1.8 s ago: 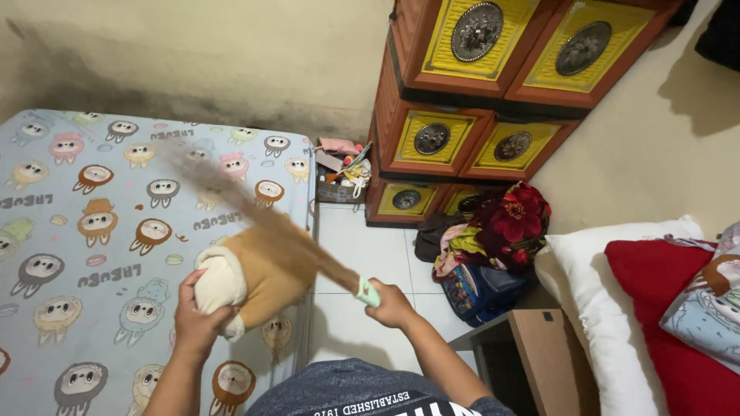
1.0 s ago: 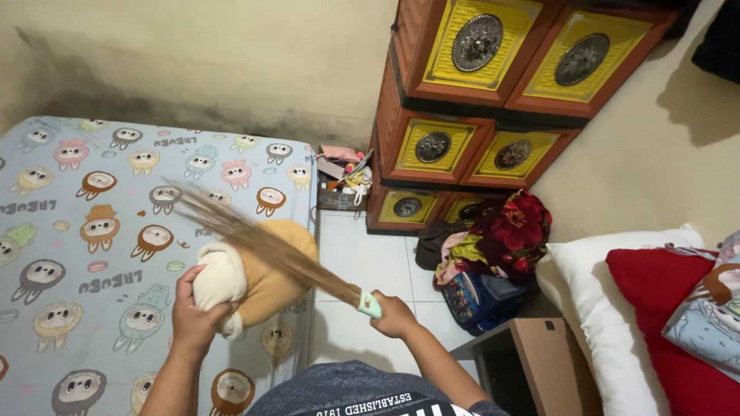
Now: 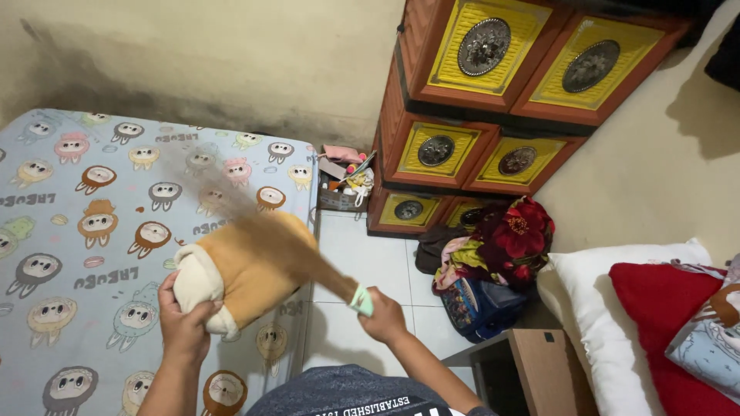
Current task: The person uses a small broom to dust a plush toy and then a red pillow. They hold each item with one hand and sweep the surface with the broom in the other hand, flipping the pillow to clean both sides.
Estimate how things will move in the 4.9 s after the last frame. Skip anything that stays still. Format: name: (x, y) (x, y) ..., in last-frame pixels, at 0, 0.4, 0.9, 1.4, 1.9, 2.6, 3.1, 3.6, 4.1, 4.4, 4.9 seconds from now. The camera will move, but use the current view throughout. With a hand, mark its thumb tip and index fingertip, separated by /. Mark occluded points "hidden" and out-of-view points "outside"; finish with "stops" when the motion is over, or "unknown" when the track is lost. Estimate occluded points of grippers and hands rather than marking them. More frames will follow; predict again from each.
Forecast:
stick broom with mint green handle: (287, 246) (339, 234) (269, 285) (276, 262) (292, 248) (385, 220) (367, 204) (352, 184) (281, 198) (274, 212) (232, 306)
tan bubble tea plush toy: (246, 272) (246, 269) (244, 262) (240, 272) (244, 281) (301, 299) (296, 311) (288, 303) (290, 311) (288, 313) (251, 267)
left hand: (217, 304)/(178, 274) (211, 306)/(175, 278) (201, 304)/(167, 277) (204, 312)/(167, 281) (217, 317)/(185, 278) (254, 328)/(258, 280) (238, 348)/(233, 279) (207, 301)/(231, 294) (235, 322)/(245, 310) (247, 332)/(251, 314) (207, 314)/(200, 307)
right hand: (362, 313)/(361, 298) (381, 306)/(388, 294) (370, 316)/(370, 308) (370, 317)/(368, 301) (371, 319)/(369, 303) (372, 284)/(366, 281) (361, 309)/(363, 293) (355, 300)/(355, 271) (362, 307)/(356, 263) (359, 306)/(354, 264) (361, 314)/(355, 301)

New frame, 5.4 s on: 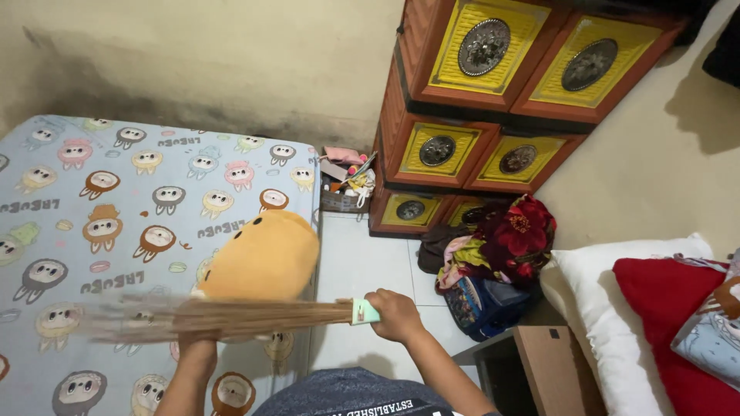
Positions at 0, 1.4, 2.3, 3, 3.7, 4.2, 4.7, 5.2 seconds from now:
stick broom with mint green handle: (243, 317) (304, 270) (319, 255) (298, 242) (253, 302) (293, 270) (315, 231) (286, 270)
tan bubble tea plush toy: (257, 268) (275, 281) (276, 287) (259, 286) (268, 281) (257, 283) (244, 259) (273, 266)
left hand: (219, 318)/(196, 303) (251, 317)/(234, 301) (257, 331)/(249, 309) (235, 327)/(225, 308) (231, 317)/(215, 308) (219, 316)/(191, 311) (198, 303)/(197, 299) (226, 308)/(244, 296)
right hand: (373, 319)/(365, 302) (399, 322)/(391, 308) (395, 323)/(390, 303) (377, 320)/(379, 303) (368, 330)/(363, 314) (374, 319)/(372, 304) (377, 306)/(380, 296) (384, 305)/(384, 292)

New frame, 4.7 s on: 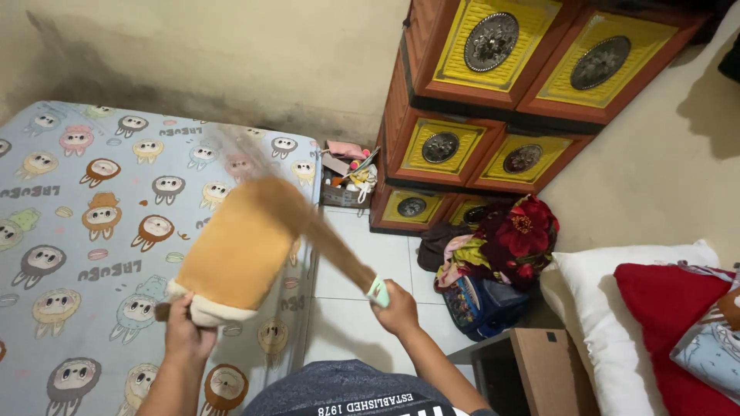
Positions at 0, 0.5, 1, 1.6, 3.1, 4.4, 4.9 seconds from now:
stick broom with mint green handle: (312, 225) (283, 263) (263, 284) (307, 234) (264, 258) (301, 268) (272, 285)
tan bubble tea plush toy: (240, 251) (269, 259) (263, 252) (245, 246) (242, 270) (183, 255) (188, 299)
left hand: (192, 293)/(191, 289) (220, 299)/(240, 287) (210, 298)/(238, 285) (220, 300)/(195, 285) (199, 319)/(212, 308) (164, 288)/(144, 291) (179, 318)/(162, 327)
right hand: (373, 302)/(376, 292) (379, 301)/(380, 288) (374, 305)/(372, 294) (388, 303)/(389, 293) (373, 313)/(368, 301) (357, 336)/(364, 303) (335, 341)/(341, 312)

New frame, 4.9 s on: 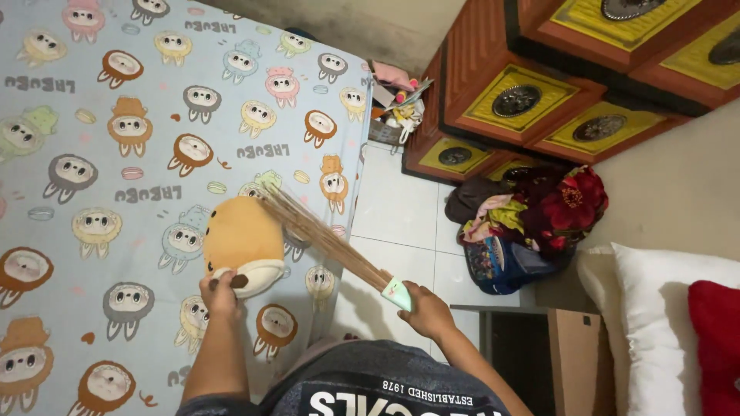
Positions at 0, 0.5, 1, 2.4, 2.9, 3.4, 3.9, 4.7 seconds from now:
stick broom with mint green handle: (335, 246) (320, 253) (396, 221) (549, 260) (532, 264) (566, 274) (561, 277) (569, 273)
tan bubble tea plush toy: (244, 245) (242, 226) (235, 223) stops
left hand: (236, 264)/(216, 269) (231, 249)/(216, 241) (285, 240)/(283, 235) (567, 283)/(568, 273) (550, 272)/(545, 261) (577, 290)/(576, 280) (573, 291)/(569, 280) (577, 295)/(579, 287)
right hand: (401, 314)/(404, 283) (385, 310)/(386, 278) (431, 326)/(443, 300) outside outside outside outside outside

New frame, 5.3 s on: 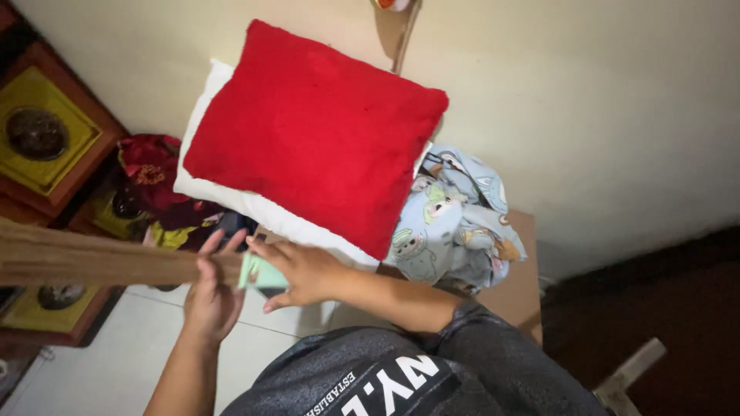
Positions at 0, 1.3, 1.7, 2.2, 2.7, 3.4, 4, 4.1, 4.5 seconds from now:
stick broom with mint green handle: (116, 263) (127, 88) outside outside outside outside outside outside outside
red pillow with yellow lettering: (314, 136) (262, 168) outside outside outside outside outside outside outside
left hand: (200, 261)/(223, 232) outside outside outside outside outside outside outside outside
right hand: (267, 313)/(250, 238) (253, 156)/(263, 132) outside outside outside outside outside outside outside

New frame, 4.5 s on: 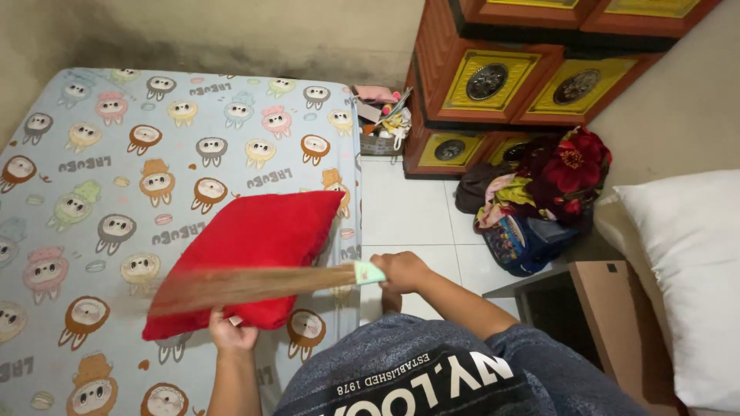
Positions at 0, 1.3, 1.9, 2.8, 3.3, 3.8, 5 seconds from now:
stick broom with mint green handle: (272, 283) (302, 256) (325, 242) (271, 220) (295, 214) (382, 166) (329, 201)
red pillow with yellow lettering: (249, 260) (266, 277) (270, 278) (238, 212) (242, 235) (251, 229) (247, 256)
left hand: (228, 298)/(230, 293) (235, 318)/(229, 316) (218, 299)/(219, 298) (195, 228)/(185, 223) (214, 242)/(201, 236) (209, 224)/(192, 218) (211, 320)/(208, 310)
right hand: (380, 283)/(378, 269) (400, 278)/(395, 261) (411, 273)/(405, 254) (368, 265)/(365, 241) (377, 265)/(377, 246) (405, 238)/(414, 231) (392, 254)/(400, 238)

